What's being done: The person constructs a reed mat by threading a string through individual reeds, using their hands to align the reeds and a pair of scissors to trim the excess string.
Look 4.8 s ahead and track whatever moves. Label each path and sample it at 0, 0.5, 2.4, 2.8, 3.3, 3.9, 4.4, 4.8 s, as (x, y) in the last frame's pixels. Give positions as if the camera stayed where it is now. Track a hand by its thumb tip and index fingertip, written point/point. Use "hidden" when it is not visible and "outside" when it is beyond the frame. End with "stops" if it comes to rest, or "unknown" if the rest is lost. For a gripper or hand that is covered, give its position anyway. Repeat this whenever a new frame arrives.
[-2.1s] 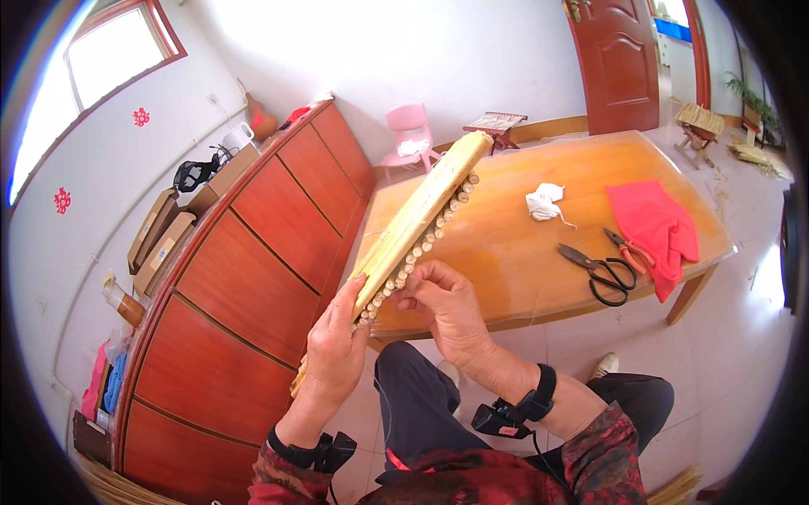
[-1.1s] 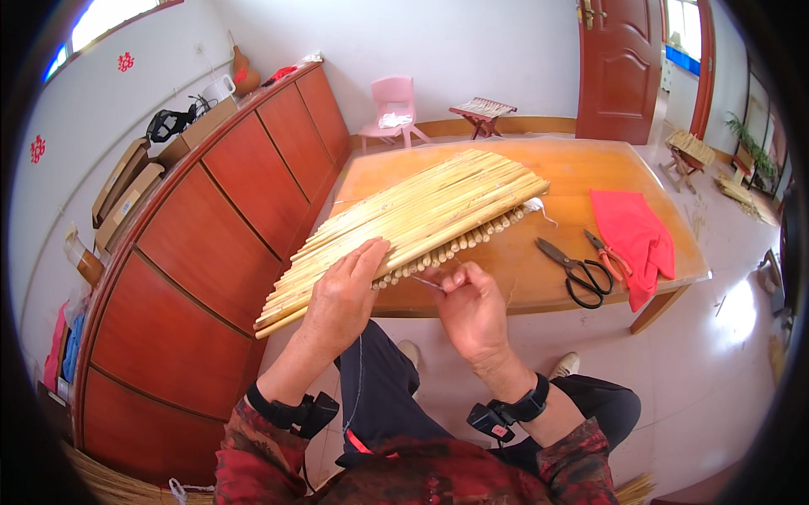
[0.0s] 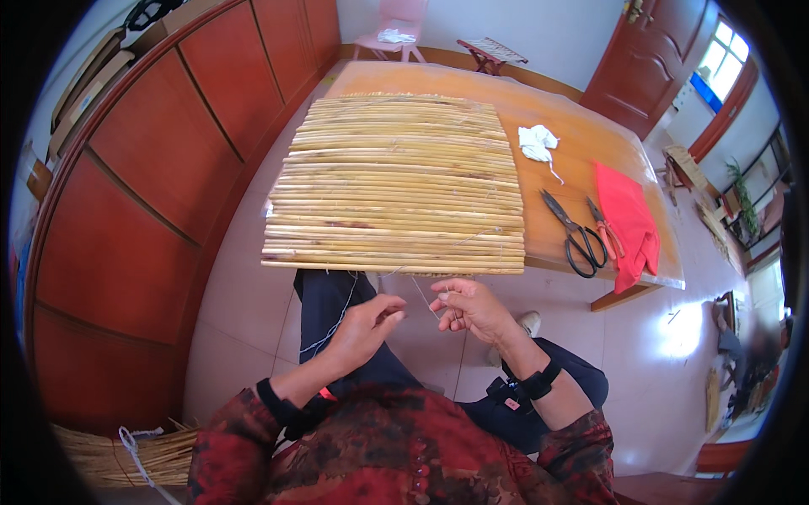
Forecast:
white string with needle: (423, 297) (429, 313) (377, 285) (379, 298) (399, 288) (441, 276) (422, 278) (470, 325)
left hand: (397, 315)/(402, 299) (428, 359)/(433, 358) (308, 318)/(309, 315) (200, 336)/(205, 343) (358, 313)/(348, 297) (278, 356)/(275, 353) (241, 340)/(242, 345) (346, 318)/(358, 298)
right hand: (441, 296)/(432, 291) (462, 300)/(461, 288) (489, 302)/(483, 303) (504, 319)/(500, 315) (504, 331)/(503, 329) (523, 335)/(519, 330) (581, 370)/(575, 368) (510, 434)/(505, 428)

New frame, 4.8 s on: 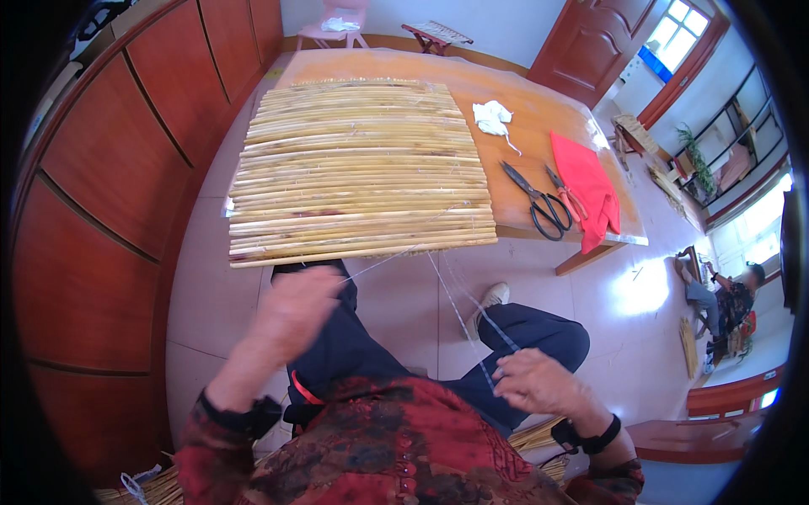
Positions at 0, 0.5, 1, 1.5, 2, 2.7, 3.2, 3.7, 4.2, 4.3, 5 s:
reed mat: (359, 164) (359, 164) (359, 164) (359, 164) (359, 164) (354, 160) (346, 167) (339, 179) stops
white string with needle: (449, 297) (415, 313) (417, 300) (499, 337) (472, 316) (472, 316) (472, 316) (472, 316) (381, 240) (371, 237) (390, 192)
left hand: (328, 307)/(338, 285) (426, 390)/(426, 389) (470, 417)/(474, 412) (436, 314)/(451, 299) (391, 325)/(392, 315) (375, 260)/(390, 231) (335, 279)/(355, 253) (323, 282)/(347, 259) (369, 259)/(367, 254) (362, 243)/(362, 246) (389, 183)/(386, 201)
right hand: (508, 395)/(502, 389) (530, 340)/(525, 324) (429, 314)/(438, 312) (568, 398)/(572, 401) (620, 267)/(610, 260) (431, 230)/(433, 229) (404, 255)/(405, 252) (436, 212)/(435, 230) (391, 226)/(389, 239) (381, 237)/(382, 235) (411, 213)/(417, 190)

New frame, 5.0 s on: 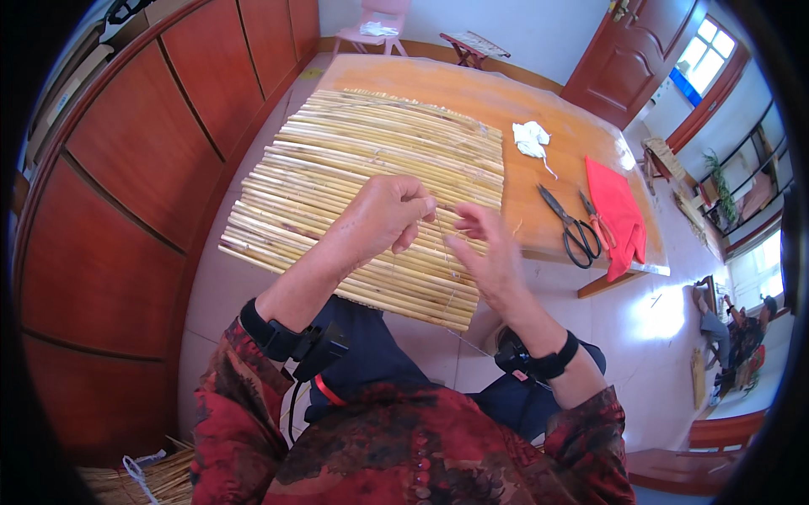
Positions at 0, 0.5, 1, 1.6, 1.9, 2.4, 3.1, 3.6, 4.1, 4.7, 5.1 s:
reed mat: (377, 196) (377, 196) (377, 196) (377, 196) (377, 196) (377, 196) (377, 196) (377, 196) (377, 196) (392, 194) (373, 216)
white string with needle: (436, 215) (423, 233) (442, 190) (454, 119) (410, 199) (454, 228) (247, 81) (233, 308) (469, 234) stops
left hand: (431, 202)/(426, 220) (420, 213)/(433, 207) (403, 263)/(412, 256) (430, 89)/(469, 71) (388, 183)/(393, 155) (395, 225)/(401, 227) (144, 3)/outside (53, 326)/(54, 317) (151, 426)/(146, 414) (278, 285)/(292, 285) (265, 249)/(266, 236)
right hand: (450, 235)/(459, 210) (403, 246)/(401, 265) (535, 108)/(504, 106) (391, 281)/(395, 276) (451, 203)/(425, 228) (445, 171)/(422, 161) (398, 290)/(391, 264) (431, 324)/(418, 310) (499, 265)/(498, 261) (469, 270)/(455, 268) (400, 361)/(390, 366)

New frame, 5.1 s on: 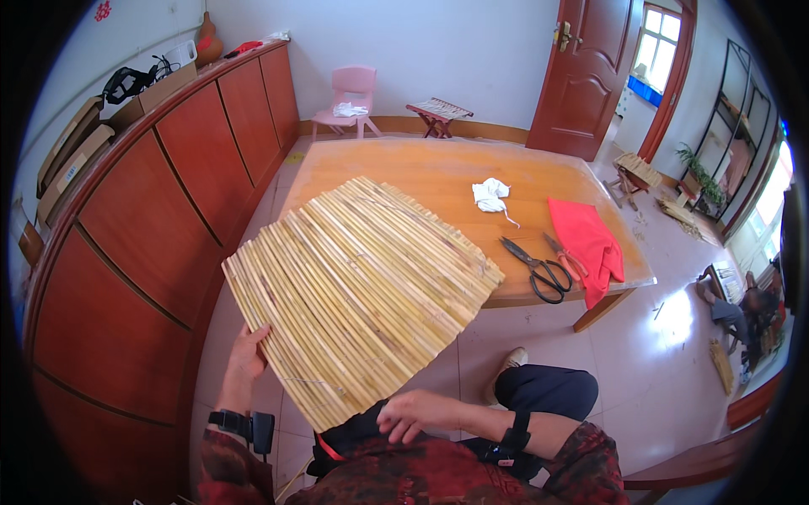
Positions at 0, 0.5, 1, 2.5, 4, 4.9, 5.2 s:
reed mat: (354, 290) (354, 303) (355, 306) (341, 299) (336, 292) (336, 299) (328, 298)
white string with needle: (316, 383) (316, 383) (316, 383) (316, 383) (453, 348) (436, 399) (429, 403)
left hand: (265, 325)/(266, 315) (248, 304)/(253, 285) (255, 262)/(253, 242) (221, 317)/(234, 312) (390, 339)/(390, 305) (366, 373)/(382, 351) (388, 400)/(414, 366)
right hand: (387, 412)/(382, 419) (486, 316)/(490, 313) (458, 349)/(446, 347) (416, 358)/(406, 370) (480, 319)/(474, 326) (484, 399)/(485, 400) (506, 452)/(501, 456)

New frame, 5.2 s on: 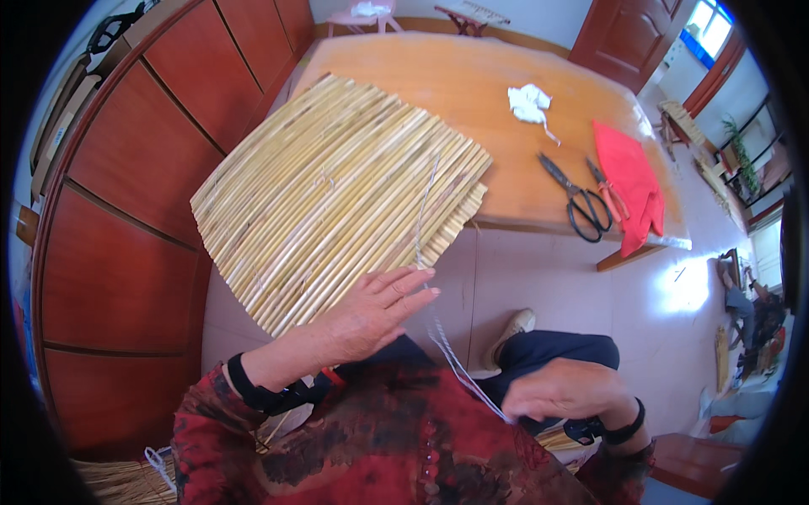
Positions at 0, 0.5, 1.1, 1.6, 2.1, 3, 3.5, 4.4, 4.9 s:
reed mat: (335, 208) (330, 191) (341, 192) (348, 191) (351, 188) (340, 137) (254, 105) (354, 116) (396, 196)
white string with needle: (445, 347) (546, 146) (383, 162) (382, 142) stops
left hand: (399, 329)/(432, 294) (442, 254)/(452, 239) (445, 211)/(444, 201) (445, 201)/(441, 199) (440, 209)/(433, 202) (362, 222)/(383, 143) (225, 258)/(227, 158) (308, 249)/(247, 193) (328, 291)/(344, 276)
right hand: (520, 414)/(513, 415) (653, 48)/(628, 47) (443, 76)/(443, 63) (476, 203)/(470, 190) (470, 208)/(465, 189) (447, 209)/(436, 187) (306, 190)/(289, 96) (323, 186)/(295, 145) (377, 258)/(356, 244)

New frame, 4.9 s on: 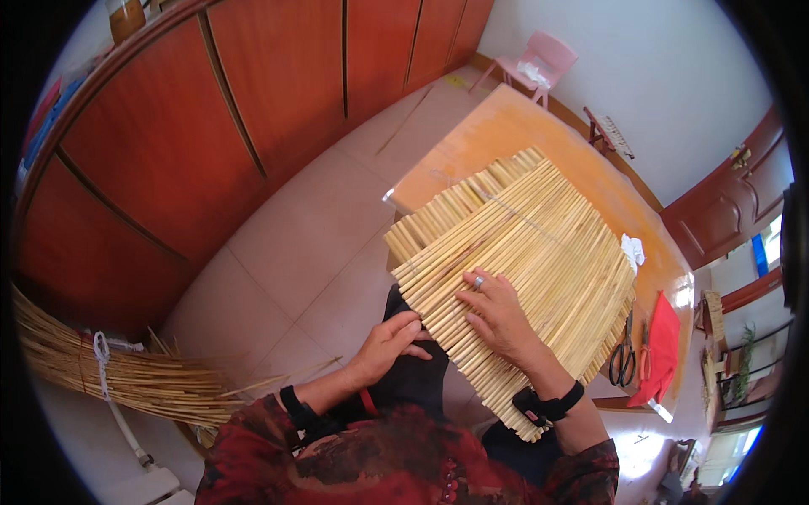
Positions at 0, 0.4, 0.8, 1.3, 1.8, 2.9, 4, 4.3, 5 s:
reed mat: (518, 278) (507, 268) (514, 268) (522, 277) (509, 273) (499, 262) (494, 256) stops
black scissors: (623, 353) (623, 353) (623, 353) (623, 353) (623, 352) (489, 309) (493, 297) (492, 294) (467, 286)
left hand: (412, 322)/(427, 313) (395, 273)/(398, 270) (398, 280)/(401, 262) (390, 271)/(389, 266) (389, 271)/(396, 260) (407, 281)/(418, 284) stops
right hand: (468, 316)/(460, 295) (438, 292)/(438, 283) (409, 289)/(414, 284) (619, 340)/(625, 327) (620, 365)/(631, 351) (491, 330)/(492, 320) (502, 318)/(493, 311) (502, 312)/(493, 310) (470, 296)/(466, 308)

